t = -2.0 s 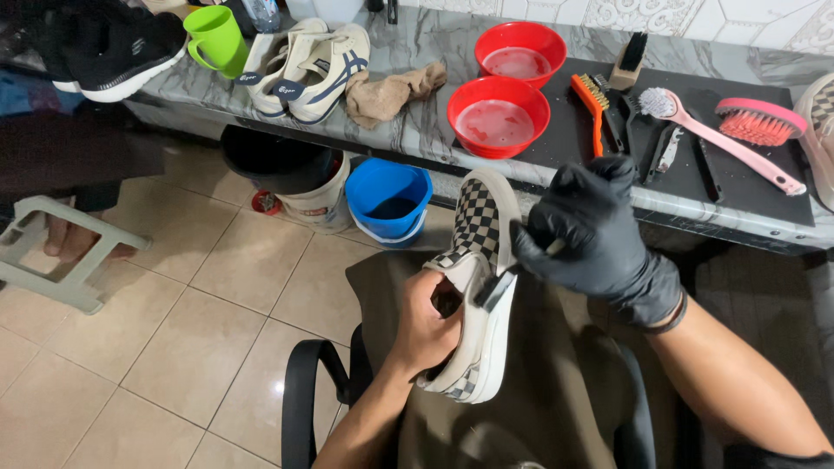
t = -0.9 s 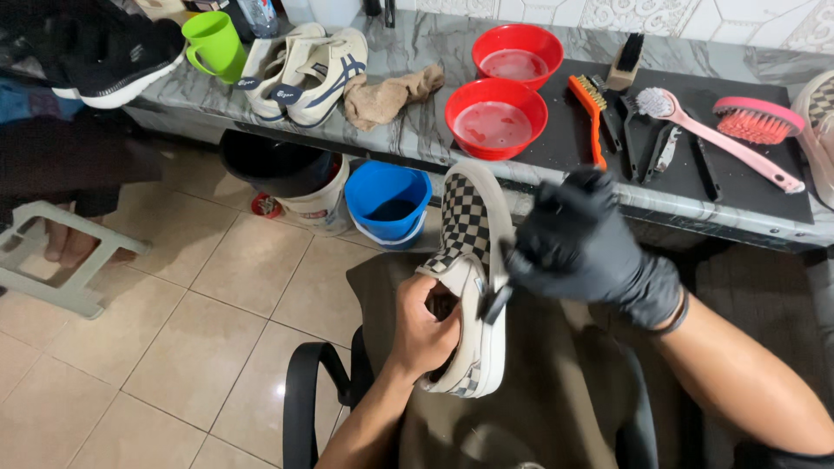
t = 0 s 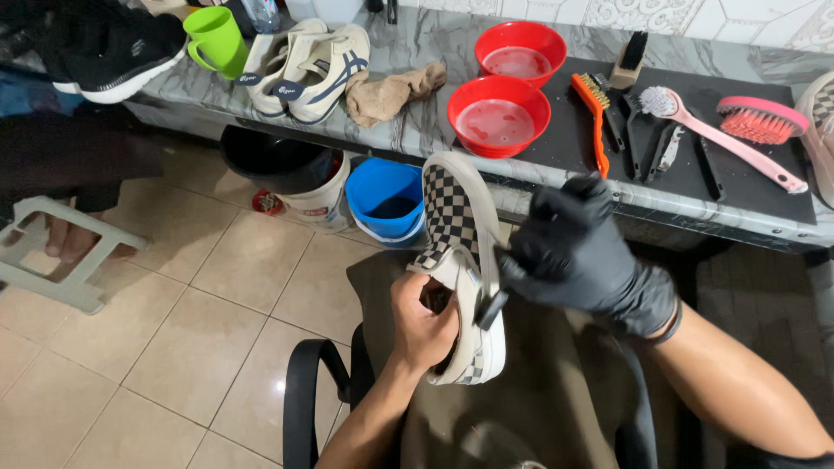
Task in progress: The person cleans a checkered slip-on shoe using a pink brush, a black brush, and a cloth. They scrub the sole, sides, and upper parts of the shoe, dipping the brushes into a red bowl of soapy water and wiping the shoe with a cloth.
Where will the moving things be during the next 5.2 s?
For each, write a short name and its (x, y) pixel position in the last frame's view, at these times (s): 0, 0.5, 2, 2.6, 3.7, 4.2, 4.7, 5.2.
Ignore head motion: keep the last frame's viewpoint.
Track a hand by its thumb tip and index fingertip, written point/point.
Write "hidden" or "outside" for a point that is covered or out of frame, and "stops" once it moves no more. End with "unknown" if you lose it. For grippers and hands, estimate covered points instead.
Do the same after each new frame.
checkered slip-on shoe: (460, 267) (464, 265) (432, 250) (364, 257) (413, 225) (343, 248) (367, 257) (415, 258)
small black brush: (498, 301) (480, 335) (446, 304) (382, 85) (451, 296) (423, 253) (472, 63) (518, 97)
beige cloth: (391, 94) (391, 94) (391, 94) (382, 92) (479, 351) (442, 319) (380, 92) (380, 92)
left hand: (458, 295)/(454, 310) (468, 291)/(460, 313) (430, 274)/(435, 275) (367, 270)/(371, 271) (435, 288)/(428, 293) (339, 270)/(353, 268) (358, 273)/(370, 269) (408, 273)/(415, 267)
right hand: (492, 281)/(530, 286) (483, 296)/(521, 309) (438, 284)/(472, 296) (378, 112)/(396, 96) (454, 313)/(452, 267) (431, 269)/(439, 275) (484, 68)/(485, 70) (552, 116)/(542, 102)

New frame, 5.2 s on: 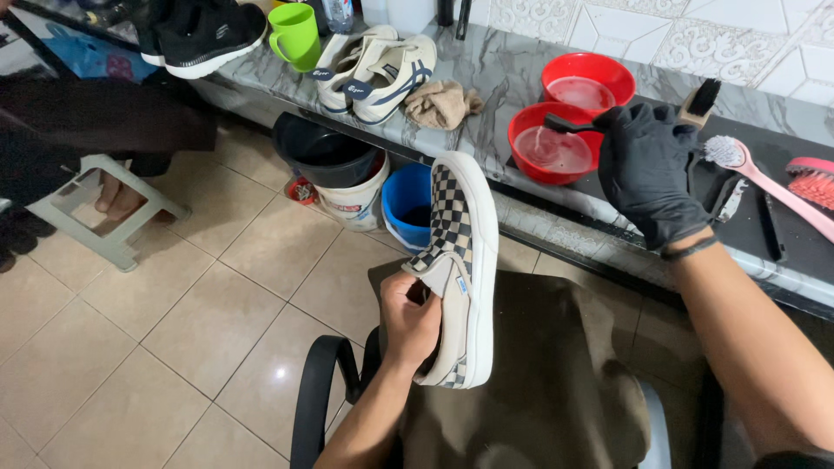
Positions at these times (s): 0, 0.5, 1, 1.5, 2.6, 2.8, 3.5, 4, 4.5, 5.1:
checkered slip-on shoe: (459, 270) (513, 294) (516, 291) (511, 293) (511, 280) stops
small black brush: (579, 128) (543, 290) (547, 273) (541, 309) (520, 323) (526, 309) (542, 297) (557, 290) (558, 287) (526, 326)
left hand: (450, 283)/(458, 278) (506, 299)/(503, 319) (507, 300)/(491, 330) (506, 299)/(491, 332) (506, 311)/(501, 324) (498, 313)/(506, 322) (503, 314)/(501, 334) (502, 320)/(500, 335) (502, 317)/(502, 332) (501, 311)/(500, 333)
right hand: (611, 151)/(602, 136) (544, 244)/(586, 260) (526, 280)/(556, 284) (519, 308)/(545, 313) (546, 282)/(577, 305) (552, 276)/(581, 302) (555, 263)/(579, 293) (566, 270)/(590, 290) (568, 265)/(590, 288) (550, 276)/(572, 300)

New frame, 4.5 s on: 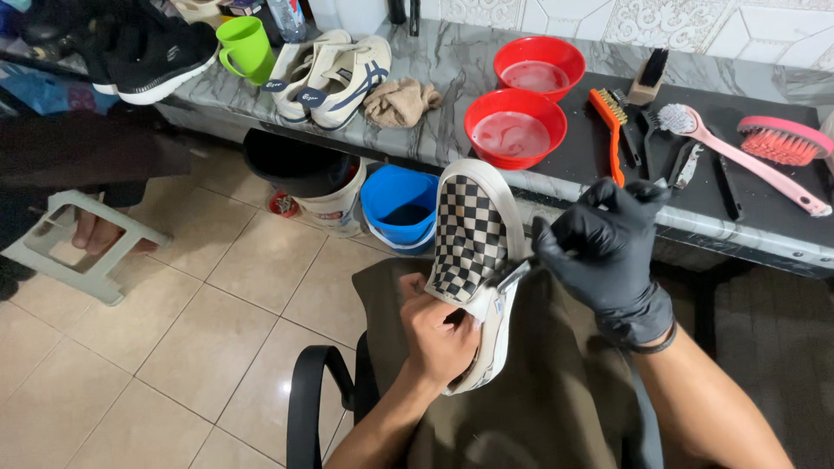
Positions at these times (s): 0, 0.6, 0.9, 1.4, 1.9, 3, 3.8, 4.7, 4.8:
checkered slip-on shoe: (474, 271) (474, 270) (474, 273) (473, 275) (473, 276) (473, 278) (467, 254) (472, 256) (474, 258)
small black brush: (520, 271) (493, 313) (510, 286) (507, 285) (506, 288) (497, 301) (551, 74) (554, 120) (566, 128)
left hand: (473, 307)/(475, 322) (472, 301)/(473, 323) (467, 306)/(474, 325) (463, 304)/(464, 333) (460, 308)/(462, 337) (463, 304)/(463, 332) (466, 274)/(469, 291) stops
right hand: (527, 249)/(550, 268) (511, 262)/(535, 283) (524, 248)/(554, 277) (516, 253)/(546, 280) (515, 254)/(543, 284) (524, 255)/(547, 277) (575, 81)/(572, 75) (588, 133)/(569, 124) (602, 140)/(585, 129)

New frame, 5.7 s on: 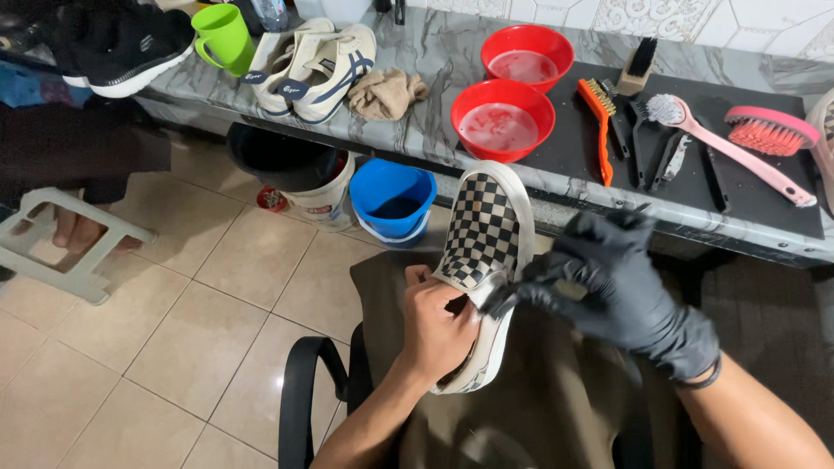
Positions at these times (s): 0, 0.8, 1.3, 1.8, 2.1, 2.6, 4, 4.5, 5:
checkered slip-on shoe: (482, 271) (477, 269) (477, 271) (487, 277) (490, 281) (486, 279) (483, 279) (481, 280) (446, 262)
small black brush: (511, 298) (511, 280) (509, 283) (511, 298) (505, 327) (512, 299) (503, 332) (508, 295) (525, 283)
left hand: (470, 302)/(463, 325) (471, 305)/(468, 322) (465, 301)/(461, 328) (462, 302)/(453, 327) (466, 301)/(464, 325) (464, 300)/(463, 321) (461, 307)/(467, 315) (461, 304)/(470, 306) (426, 265)/(437, 259)
right hand: (532, 285)/(544, 288) (533, 286)/(544, 291) (532, 267)/(547, 273) (539, 293)/(552, 296) (537, 310)/(557, 310) (526, 294)/(544, 294) (521, 315)/(549, 310) (518, 303)/(527, 298) (556, 315)/(532, 294)

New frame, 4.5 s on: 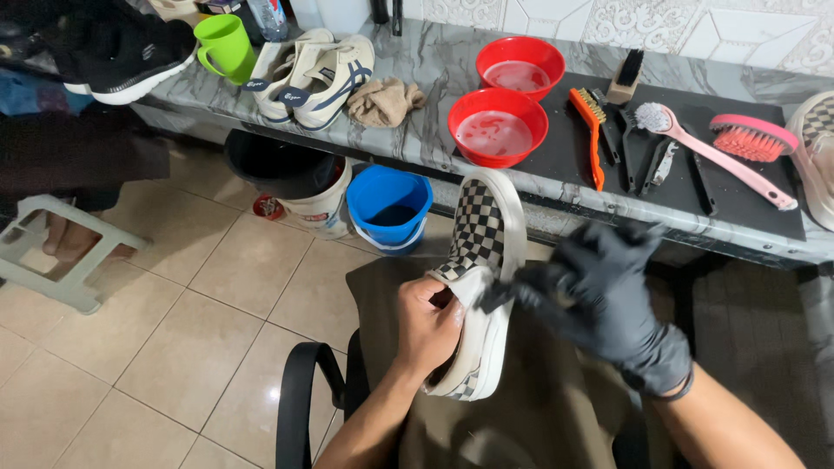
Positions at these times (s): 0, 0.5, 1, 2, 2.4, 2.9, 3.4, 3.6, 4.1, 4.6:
checkered slip-on shoe: (480, 279) (445, 262) (447, 261) (388, 268) (375, 264) (389, 303) (393, 308) stops
small black brush: (506, 292) (522, 283) (559, 242) (538, 75) (534, 81) (540, 213) (506, 269) (517, 264) (466, 305) (489, 280)
left hand: (460, 303)/(469, 304) (426, 266)/(437, 260) (488, 309)/(495, 298) (417, 280)/(437, 235) (403, 268)/(422, 229) (440, 320)/(451, 300) (447, 329)/(436, 295) (445, 328)/(441, 304) (449, 325)/(440, 300) (444, 329)/(447, 302)
right hand: (516, 299)/(525, 294) (553, 313)/(529, 293) (514, 301)/(530, 270) (557, 85)/(548, 82) (557, 94)/(548, 82) (556, 210)/(566, 219) (519, 271)/(518, 271) (522, 269)/(529, 276) (486, 298)/(484, 297) (499, 287)/(496, 282)

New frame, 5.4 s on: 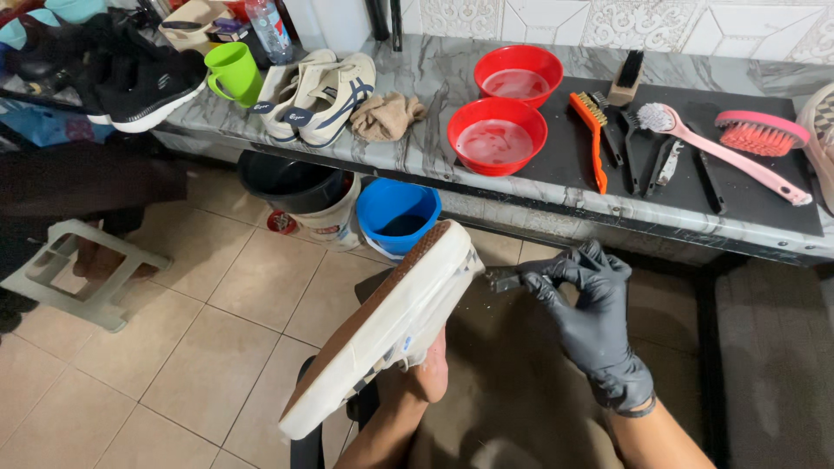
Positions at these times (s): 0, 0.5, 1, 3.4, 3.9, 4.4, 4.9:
small black brush: (516, 278) (493, 273) (483, 273) (494, 281) (494, 284) (489, 284) (525, 256)
left hand: (423, 327)/(423, 306) (428, 324)/(427, 283) (404, 341)/(411, 281) (413, 335)/(444, 282) (414, 337)/(435, 271) (415, 346)/(447, 289) (404, 343)/(427, 276)
right hand: (523, 284)/(524, 289) (506, 275)/(525, 286) (504, 267)/(511, 274) (501, 286)/(509, 288) (508, 283)/(508, 281) (504, 281)/(501, 281) (529, 260)/(527, 260)

